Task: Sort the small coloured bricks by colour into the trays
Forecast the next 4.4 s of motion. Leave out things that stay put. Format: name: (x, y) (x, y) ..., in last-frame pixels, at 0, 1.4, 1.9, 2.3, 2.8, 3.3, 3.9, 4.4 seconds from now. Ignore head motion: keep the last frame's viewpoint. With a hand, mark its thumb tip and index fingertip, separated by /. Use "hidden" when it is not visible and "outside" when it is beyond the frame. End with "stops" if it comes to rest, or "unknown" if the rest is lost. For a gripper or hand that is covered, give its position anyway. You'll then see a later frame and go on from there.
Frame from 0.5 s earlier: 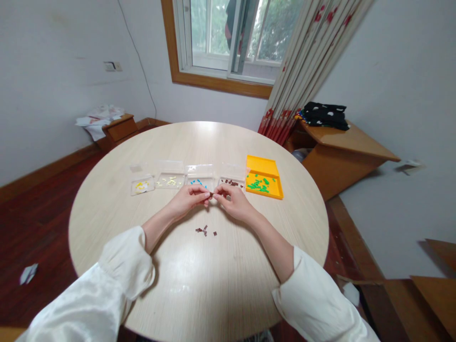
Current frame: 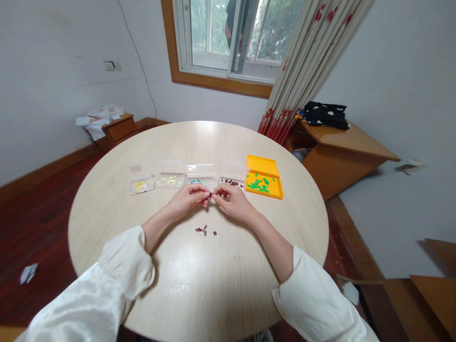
left hand: (212, 195)/(209, 195) (203, 183)/(200, 186) stops
right hand: (212, 196)/(212, 199) (208, 218)/(203, 219) (209, 228)/(206, 232) (209, 222)/(207, 226) (209, 207)/(202, 209) (223, 185)/(218, 186) (227, 186)/(221, 185) (214, 233)/(212, 230)

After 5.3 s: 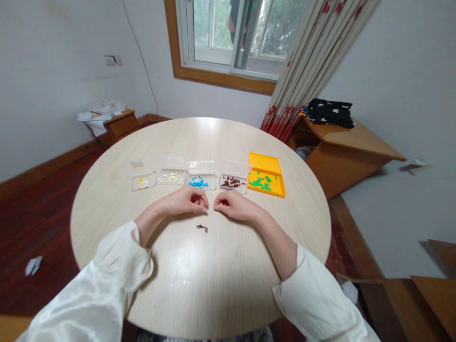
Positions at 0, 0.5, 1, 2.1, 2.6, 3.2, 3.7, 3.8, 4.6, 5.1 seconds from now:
square brown brick: (214, 209) (215, 201) (215, 199) (218, 193) (216, 192) stops
left hand: (208, 212)/(208, 211) (202, 228)/(205, 225) (203, 221)/(203, 225) (206, 211)/(207, 214) (212, 193)/(209, 194) (212, 191)/(208, 193) (213, 192)/(209, 194) stops
right hand: (215, 208)/(215, 213) (215, 199)/(215, 204) (215, 199)/(216, 203) (218, 193)/(218, 194) (214, 192)/(218, 192) stops

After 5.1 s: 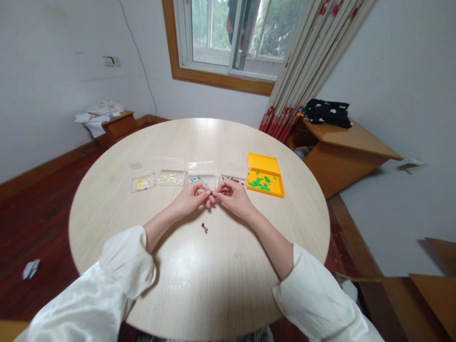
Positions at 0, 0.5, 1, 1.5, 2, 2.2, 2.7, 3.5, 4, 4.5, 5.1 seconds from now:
right hand: (212, 193)/(218, 194) (210, 195)/(217, 194) (219, 186)/(226, 185) (225, 181)/(227, 179) (227, 179)/(228, 174) (227, 179)/(228, 175) (227, 178)/(229, 177) (209, 212)/(208, 212) (207, 230)/(198, 230) (208, 229)/(203, 232) (208, 233)/(205, 236)

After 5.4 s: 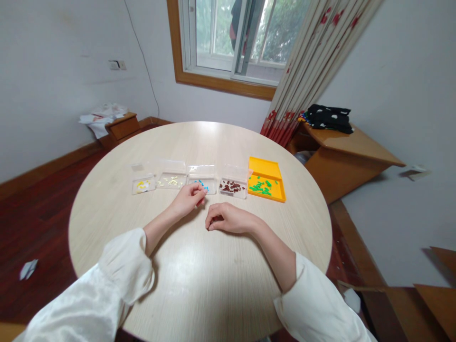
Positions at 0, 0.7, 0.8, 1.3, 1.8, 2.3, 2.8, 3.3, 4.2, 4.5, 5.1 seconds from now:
tiny brown and grey brick: (208, 230) (214, 206) (215, 206) hidden hidden hidden hidden hidden hidden hidden hidden
left hand: (211, 191)/(203, 197) (213, 201)/(209, 201) (215, 204)/(212, 203) (213, 201)/(212, 205) (211, 204)/(214, 206) (211, 196)/(211, 198) (209, 196)/(215, 197) (211, 197)/(217, 198) (212, 200)/(213, 196) stops
right hand: (210, 229)/(206, 232) (216, 206)/(214, 208) (216, 203)/(214, 205) (218, 195)/(215, 196) (223, 183)/(225, 183) (228, 180)/(229, 182) (218, 190)/(219, 189) (215, 193)/(216, 193) (236, 174)/(236, 175) stops

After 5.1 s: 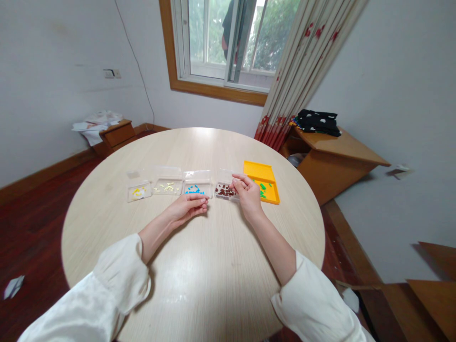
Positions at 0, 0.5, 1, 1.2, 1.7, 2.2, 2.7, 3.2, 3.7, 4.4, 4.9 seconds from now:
left hand: (207, 201)/(208, 199) (208, 203)/(207, 198) (208, 204)/(210, 200) (202, 207)/(211, 199) (205, 206)/(210, 198) (209, 205)/(210, 195) (210, 211)/(213, 198) (208, 200)/(207, 195) (202, 188)/(196, 195) (155, 183)/(157, 187) (154, 189)/(133, 167)
right hand: (232, 178)/(231, 176) (219, 189)/(217, 188) (209, 202)/(206, 204) (215, 194)/(212, 196) (232, 183)/(229, 179) (212, 201)/(206, 200) (207, 207)/(201, 206) (231, 183)/(228, 182) (237, 183)/(232, 179) (232, 188)/(230, 179) (229, 193)/(227, 187)

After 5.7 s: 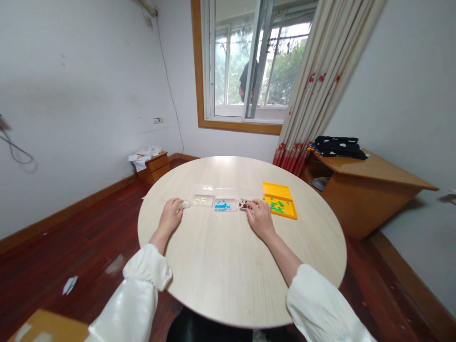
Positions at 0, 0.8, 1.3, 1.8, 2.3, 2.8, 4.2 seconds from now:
right hand: (248, 208)/(246, 205) (205, 201)/(199, 180) (199, 204)/(193, 193) (197, 208)/(194, 194) (205, 212)/(200, 183) (223, 213)/(216, 193) (245, 215)/(243, 192)

